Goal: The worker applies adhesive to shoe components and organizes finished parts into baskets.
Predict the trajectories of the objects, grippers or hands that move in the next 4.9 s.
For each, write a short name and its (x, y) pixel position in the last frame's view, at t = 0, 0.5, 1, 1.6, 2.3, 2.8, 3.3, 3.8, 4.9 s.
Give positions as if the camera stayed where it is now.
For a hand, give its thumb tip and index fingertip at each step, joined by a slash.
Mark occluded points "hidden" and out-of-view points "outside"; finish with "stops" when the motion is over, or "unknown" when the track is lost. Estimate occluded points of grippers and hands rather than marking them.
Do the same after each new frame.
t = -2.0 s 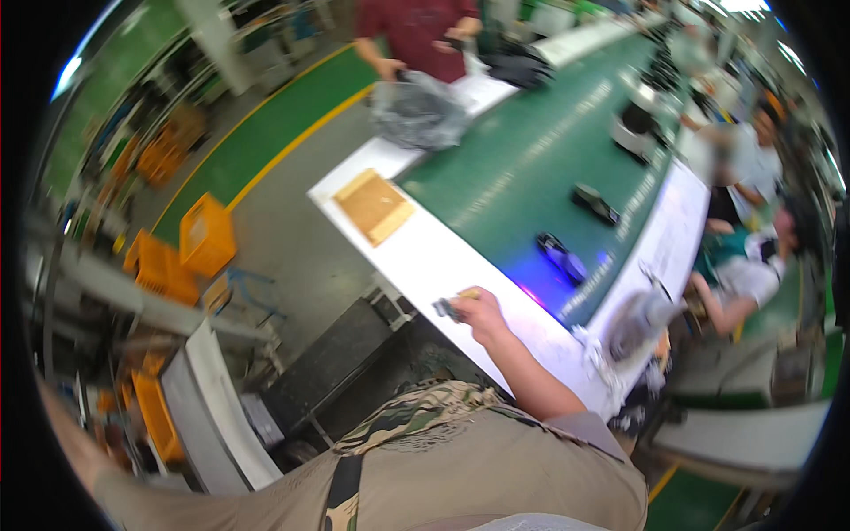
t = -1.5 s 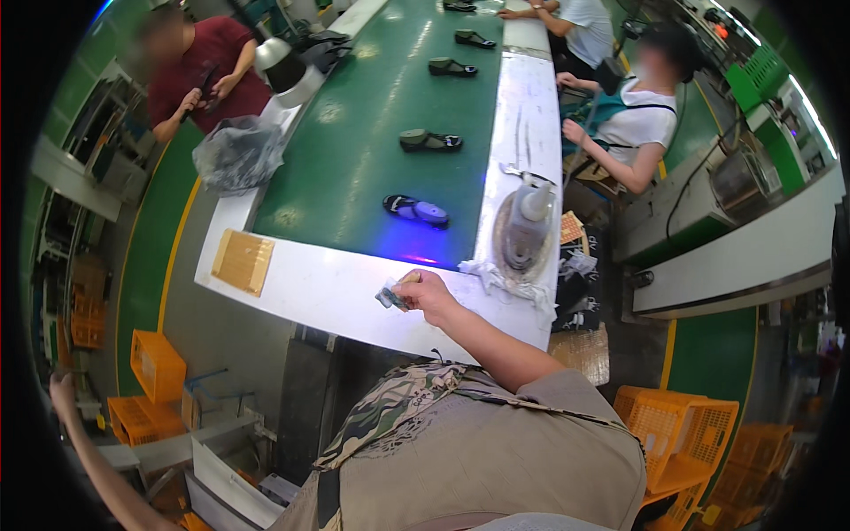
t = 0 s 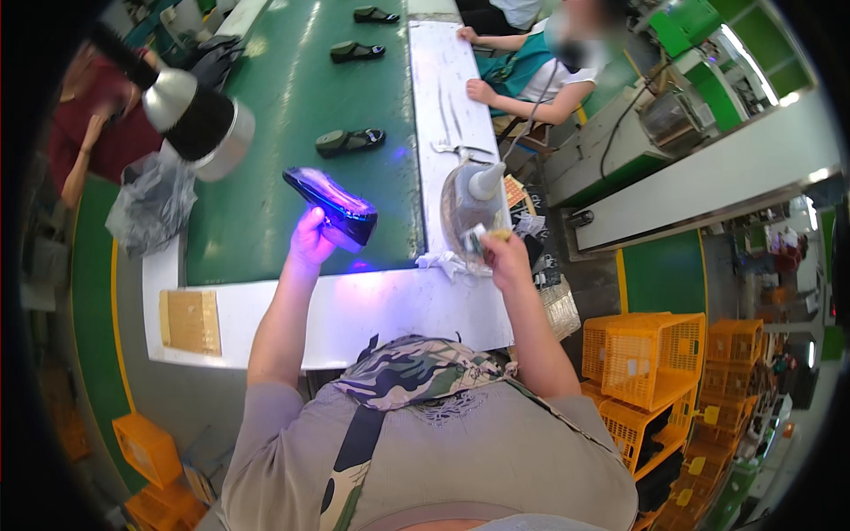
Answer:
small wooden-handled brush: (483, 239) (393, 201) (393, 232) (421, 199) (418, 274) (425, 279) (373, 330) (318, 394) (443, 287)
glossy black shoe on a green last: (332, 206) (341, 291) (362, 295) (387, 285) (369, 294) (363, 325) (313, 374) (291, 502) hidden
left hand: (322, 209)/(336, 190) (348, 275)/(334, 255) (364, 278)/(356, 257) (405, 326)/(393, 275) (372, 303)/(371, 278) (360, 340)/(352, 305) (352, 379)/(311, 373) (303, 509)/(287, 510) (281, 392)/(264, 395)
right hand: (484, 236)/(489, 234) (389, 206)/(398, 192) (393, 237)/(397, 221) (418, 207)/(431, 193) (421, 282)/(427, 266) (424, 284)/(429, 271) (367, 331)/(370, 319) (314, 397)/(311, 386) (441, 283)/(444, 278)

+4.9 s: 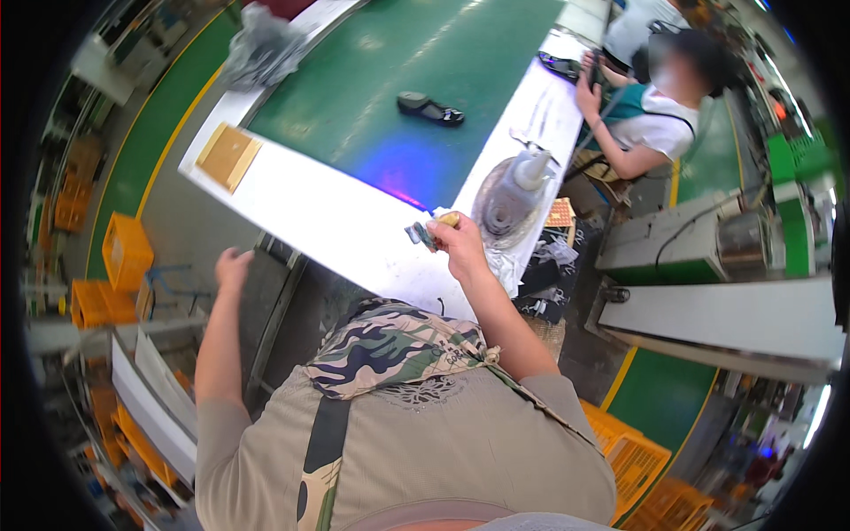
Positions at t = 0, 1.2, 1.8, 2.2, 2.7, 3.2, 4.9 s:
small wooden-handled brush: (432, 230) (474, 241) (445, 157) (428, 151) (421, 146) (395, 150) (271, 242)
glossy black shoe on a green last: (430, 110) (405, 122) (352, 144) (355, 197) (379, 192) (369, 223) (225, 284)
left hand: (250, 253)/(236, 249) (392, 132)/(391, 122) (373, 176)/(376, 139) (370, 189)/(370, 154) (380, 213)/(383, 175) (364, 257)/(376, 230) (248, 290)/(221, 277)
right hand: (431, 223)/(437, 223) (479, 235)/(484, 241) (443, 156)/(454, 156) (424, 150)/(436, 150) (416, 147)/(430, 139) (394, 154)/(410, 147) (265, 242)/(270, 233)

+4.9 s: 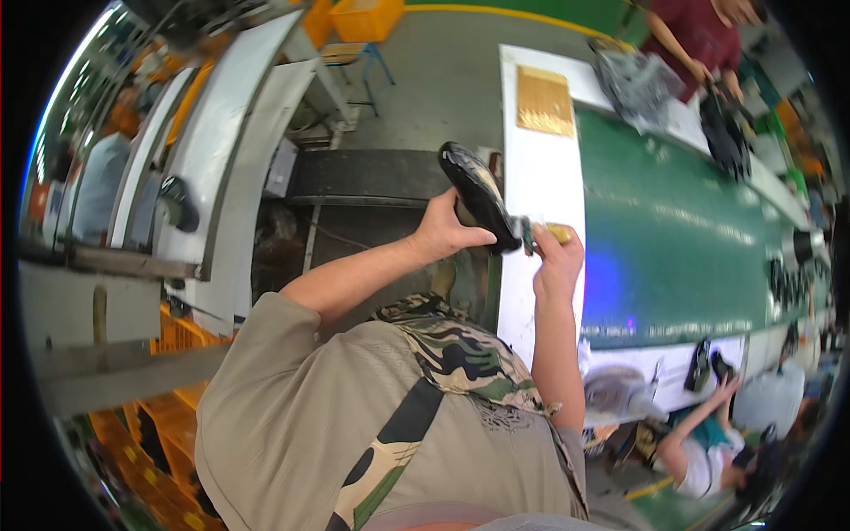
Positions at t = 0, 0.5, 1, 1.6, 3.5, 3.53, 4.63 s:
small wooden-handled brush: (539, 234) (556, 266) (582, 370) (585, 416) hidden hidden hidden
glossy black shoe on a green last: (478, 196) (207, 97) (186, 156) hidden hidden hidden hidden
left hand: (491, 233)/(485, 190) (204, 83)/(211, 81) (213, 99)/(200, 99) (438, 275)/(449, 257) (429, 503)/(439, 492) (429, 509)/(438, 498) outside
right hand: (537, 227)/(548, 229) (560, 263)/(562, 263) (587, 371)/(587, 372) (589, 417)/(586, 418) (348, 507)/(350, 501) (348, 510)/(349, 504) outside

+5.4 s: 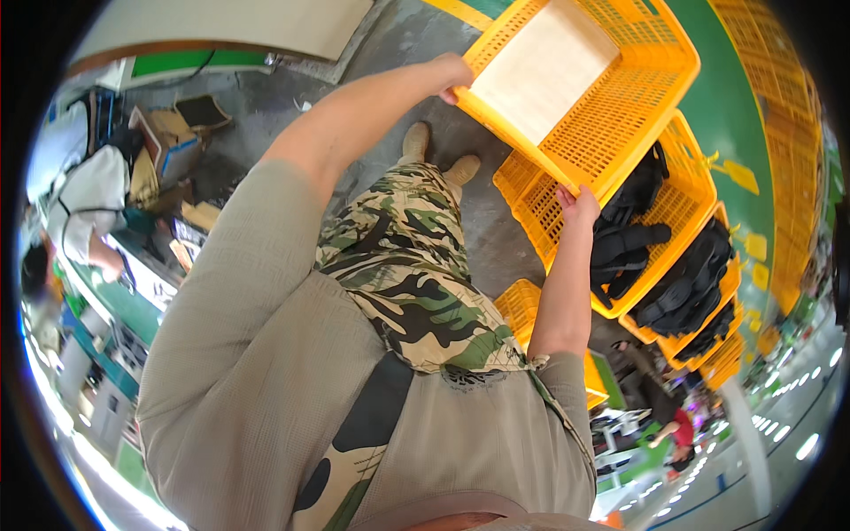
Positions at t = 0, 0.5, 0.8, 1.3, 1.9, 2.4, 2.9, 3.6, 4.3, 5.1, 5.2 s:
orange plastic basket with white liner: (574, 82) (572, 72) (572, 68) (523, 52) (413, 43) (384, 43) (394, 38) (386, 41) (386, 45) (373, 60) (373, 60)
left hand: (471, 86)/(468, 84) (460, 88)/(460, 98) (456, 92)/(457, 100) (407, 109)/(409, 111) (292, 117)/(293, 115) (257, 109)/(258, 110) (300, 116)/(298, 115) (296, 111)/(293, 110) (306, 134)/(304, 136) (358, 270)/(351, 259) (355, 258)/(348, 244)
right hand: (581, 186)/(578, 183) (577, 191)/(580, 188) (577, 189)/(583, 187) (557, 170)/(562, 167) (453, 153)/(455, 150) (397, 161)/(409, 149) (437, 115)/(443, 104) (438, 113)/(443, 105) (426, 98)/(437, 94) (467, 236)/(471, 230) (460, 245)/(463, 239)

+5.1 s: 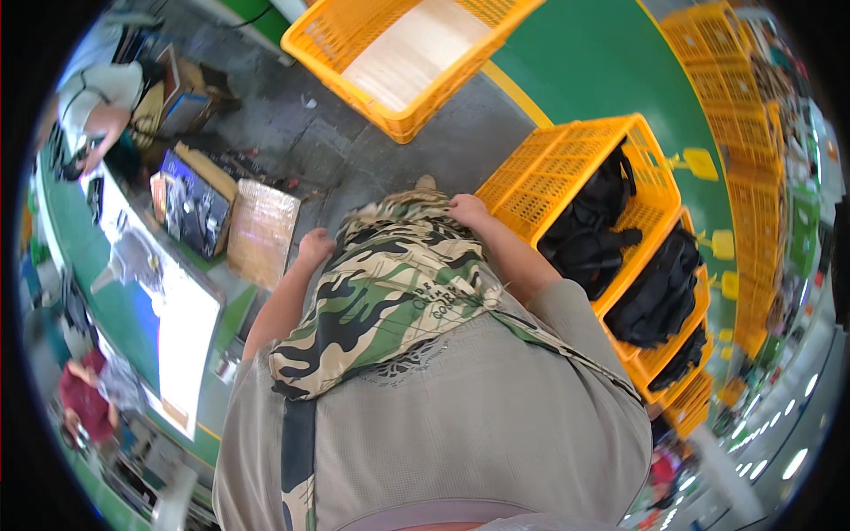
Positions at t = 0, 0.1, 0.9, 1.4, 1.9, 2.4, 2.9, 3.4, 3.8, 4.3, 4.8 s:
left hand: (331, 242)/(325, 233) (332, 224)/(327, 214) (311, 341)/(309, 335) (311, 356)/(309, 353) (305, 351)/(302, 347) (310, 349)/(308, 347) (218, 324)/(218, 314) (208, 324)/(214, 321) (216, 326)/(218, 322) (234, 336)/(234, 330) (212, 351)/(213, 344)
right hand: (449, 214)/(452, 211) (441, 222)/(443, 219) (374, 265)/(376, 258) (332, 260)/(331, 253) (302, 220)/(301, 210) (325, 247)/(324, 243) (294, 274)/(296, 266) (297, 308)/(300, 298) (283, 287)/(285, 280) (272, 264)/(275, 257) (204, 307)/(205, 300)

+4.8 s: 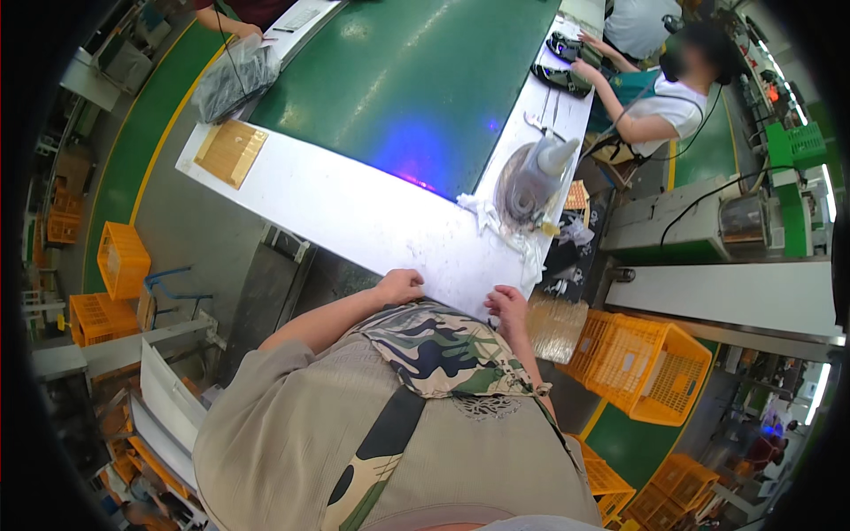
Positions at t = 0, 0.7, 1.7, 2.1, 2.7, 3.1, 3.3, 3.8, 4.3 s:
left hand: (421, 292)/(419, 283) (372, 251)/(367, 252) (372, 249)/(365, 254) unknown
right hand: (495, 294)/(496, 290) (493, 278)/(486, 286) (492, 282)/(486, 290) (490, 271)/(484, 281) stops

